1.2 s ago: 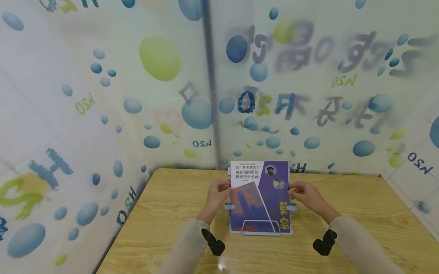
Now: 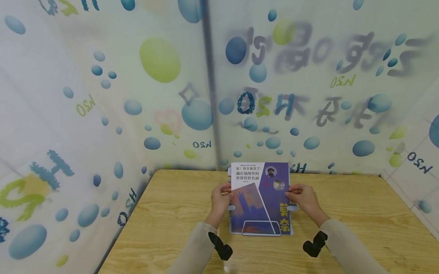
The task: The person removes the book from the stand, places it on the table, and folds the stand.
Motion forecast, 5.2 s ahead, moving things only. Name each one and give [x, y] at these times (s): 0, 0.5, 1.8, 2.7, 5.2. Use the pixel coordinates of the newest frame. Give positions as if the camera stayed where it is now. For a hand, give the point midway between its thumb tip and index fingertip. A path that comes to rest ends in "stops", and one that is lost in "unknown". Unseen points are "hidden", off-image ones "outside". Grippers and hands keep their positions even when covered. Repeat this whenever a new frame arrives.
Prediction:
purple and white book: [260, 196] [260, 190] [274, 168] [326, 191] [349, 244]
left hand: [229, 190] [229, 186] [239, 164] [285, 180] [308, 234]
right hand: [284, 193] [284, 185] [304, 163] [354, 186] [378, 237]

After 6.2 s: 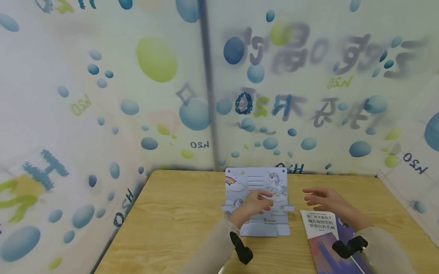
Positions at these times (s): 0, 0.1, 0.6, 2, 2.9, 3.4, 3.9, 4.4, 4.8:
left hand: [270, 199] [263, 197] [228, 188] [224, 190] [223, 199] [225, 204] stops
right hand: [303, 194] [297, 191] [285, 182] [278, 184] [271, 178] [268, 176] [268, 176] [272, 176] [277, 188]

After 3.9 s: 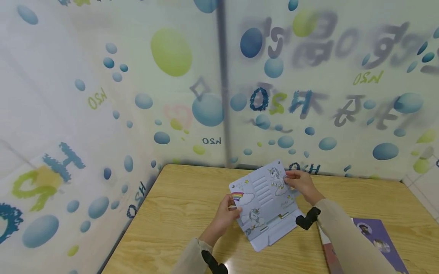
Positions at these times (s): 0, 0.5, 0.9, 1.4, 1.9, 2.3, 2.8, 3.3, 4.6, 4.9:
left hand: [237, 204] [237, 204] [237, 204] [237, 204] [237, 203] [237, 203] [237, 204] [240, 208] [256, 227] [256, 226]
right hand: [282, 176] [286, 177] [291, 189] [293, 210] [286, 224] [279, 223] [279, 221] [279, 218] [278, 209] [279, 208]

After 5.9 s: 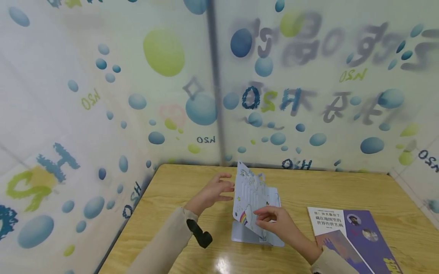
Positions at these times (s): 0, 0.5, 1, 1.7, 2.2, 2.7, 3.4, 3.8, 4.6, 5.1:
light blue unicorn book stand: [254, 207] [254, 205] [258, 204] [265, 210] [269, 208] [268, 209] [269, 209] [269, 209] [269, 208] [263, 208]
left hand: [229, 180] [233, 181] [244, 178] [263, 176] [260, 177] [237, 206] [249, 213] [250, 218] [257, 193] [256, 176]
right hand: [252, 218] [244, 222] [251, 220] [264, 219] [271, 219] [272, 219] [273, 220] [273, 219] [271, 222] [261, 221]

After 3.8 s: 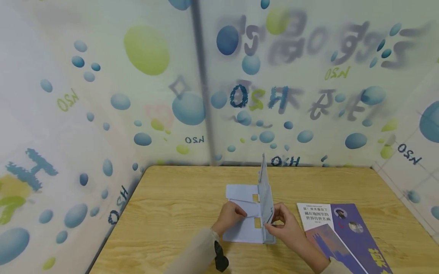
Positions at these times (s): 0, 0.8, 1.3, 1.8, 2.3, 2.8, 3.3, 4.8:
light blue unicorn book stand: [260, 207] [259, 207] [254, 207] [243, 205] [238, 205] [240, 210] stops
left hand: [241, 217] [248, 193] [245, 175] [220, 184] [207, 197] [205, 208] stops
right hand: [264, 218] [262, 221] [252, 220] [233, 223] [222, 230] [220, 236] [220, 237] [267, 222]

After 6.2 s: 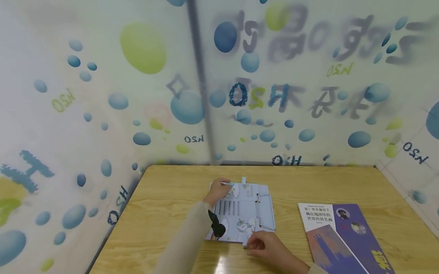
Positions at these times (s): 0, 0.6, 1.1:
left hand: [227, 184] [242, 180] [242, 184]

